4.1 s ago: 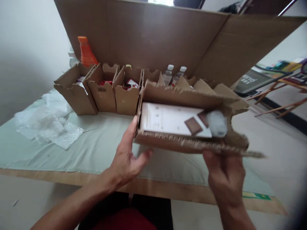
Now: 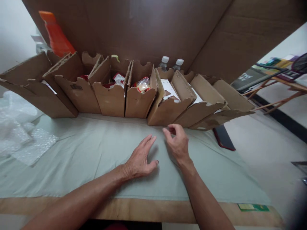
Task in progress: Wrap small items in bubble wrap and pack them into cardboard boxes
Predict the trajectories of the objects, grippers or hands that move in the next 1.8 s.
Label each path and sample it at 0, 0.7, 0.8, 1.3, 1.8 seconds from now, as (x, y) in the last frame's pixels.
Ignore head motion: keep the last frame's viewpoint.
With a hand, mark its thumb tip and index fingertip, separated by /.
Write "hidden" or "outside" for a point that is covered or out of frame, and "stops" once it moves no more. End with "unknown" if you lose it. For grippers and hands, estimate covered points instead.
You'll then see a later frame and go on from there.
cardboard box with clear and red snack bag: (141, 93) (141, 93) (141, 93) (141, 109) (181, 164)
left hand: (155, 161)/(155, 136) (155, 159)/(155, 136) (155, 158)/(154, 135) (125, 159)/(123, 141) (126, 177)/(128, 148)
right hand: (163, 126)/(166, 124) (156, 121)/(155, 113) (151, 112)/(152, 100) (145, 125)/(142, 128) (211, 212)/(215, 191)

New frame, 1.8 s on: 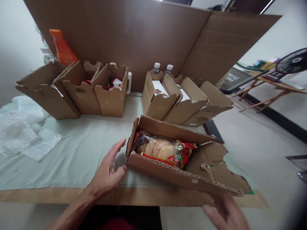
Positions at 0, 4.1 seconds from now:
cardboard box with clear and red snack bag: (175, 157) (144, 114)
left hand: (125, 165)/(127, 141) (16, 146)/(12, 146)
right hand: (201, 194)/(205, 178) (123, 162)/(128, 160)

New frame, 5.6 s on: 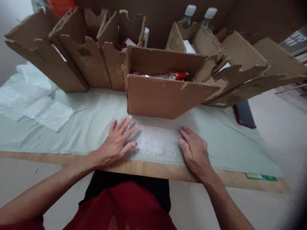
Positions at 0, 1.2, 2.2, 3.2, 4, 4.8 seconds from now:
bubble wrap sheet: (154, 141) (108, 155) (99, 132) (100, 128) (104, 128) (109, 127)
left hand: (133, 140)/(137, 126) (100, 181)/(98, 182) (83, 171)/(81, 160) (92, 152)/(91, 141) (94, 141)/(98, 137) (99, 134)/(106, 124)
right hand: (181, 140)/(178, 129) (116, 111)/(105, 106) (109, 154)/(102, 156) (105, 153)/(100, 152) (111, 147)/(107, 145) (114, 131)/(114, 127)

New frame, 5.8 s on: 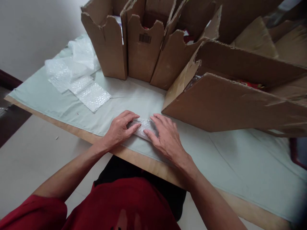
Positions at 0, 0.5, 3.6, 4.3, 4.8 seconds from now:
cardboard box with clear and red snack bag: (233, 93) (233, 93) (233, 93) (239, 93) (304, 36)
bubble wrap sheet: (144, 128) (148, 130) (266, 109) outside outside
left hand: (139, 123)/(140, 118) (140, 142)/(136, 126) (186, 110)/(192, 66) (195, 110)/(172, 85) unknown
right hand: (145, 129)/(147, 119) (153, 139)/(157, 139) outside outside unknown

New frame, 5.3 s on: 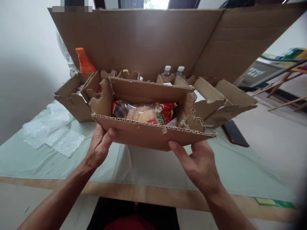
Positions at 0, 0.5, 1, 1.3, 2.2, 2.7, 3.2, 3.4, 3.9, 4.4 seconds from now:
cardboard box with clear and red snack bag: (146, 118) (162, 131) (158, 119) (159, 117) (147, 92) stops
cardboard box with dark red pouch: (128, 75) (128, 75) (128, 75) (128, 75) (128, 75) (128, 75) (128, 75) (128, 75) (120, 104) (167, 117)
bubble wrap sheet: (172, 123) (173, 144) hidden hidden hidden hidden hidden hidden hidden hidden
left hand: (114, 127)/(116, 114) (139, 139)/(132, 122) (155, 158)/(147, 131) (149, 150)/(146, 130) (148, 131)/(149, 122) (146, 130)/(149, 128) (146, 130)/(149, 129) (146, 130)/(149, 129) (129, 152)/(134, 151) (114, 156)/(108, 139)
right hand: (171, 140)/(179, 122) (173, 158)/(182, 146) (162, 145)/(166, 143) (162, 144)/(166, 143) (162, 135)/(159, 134) (174, 106)/(175, 98) (164, 103)/(166, 90) (143, 96)/(140, 87) (126, 110)/(126, 115) (200, 150)/(201, 133)

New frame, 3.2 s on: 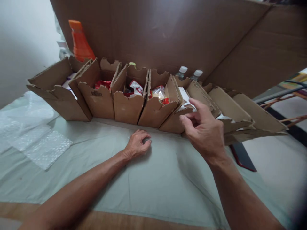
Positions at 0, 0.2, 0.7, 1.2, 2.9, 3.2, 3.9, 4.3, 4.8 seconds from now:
cardboard box with dark red pouch: (130, 97) (130, 97) (125, 110) (179, 133) stops
bubble wrap sheet: (46, 148) (46, 148) (46, 148) (46, 148) (34, 145) (89, 161) (154, 197) (148, 189) (154, 180)
left hand: (149, 141)/(151, 140) (148, 141)/(151, 140) (127, 172)/(133, 172) (106, 182)/(100, 155) (42, 156)/(47, 158) (107, 179)/(111, 176) (134, 187)/(141, 185) (141, 202)/(154, 190) (113, 197)/(125, 183)
right hand: (180, 116)/(185, 100) (155, 105)/(153, 92) (131, 121)/(129, 128) (230, 198)/(238, 176) unknown

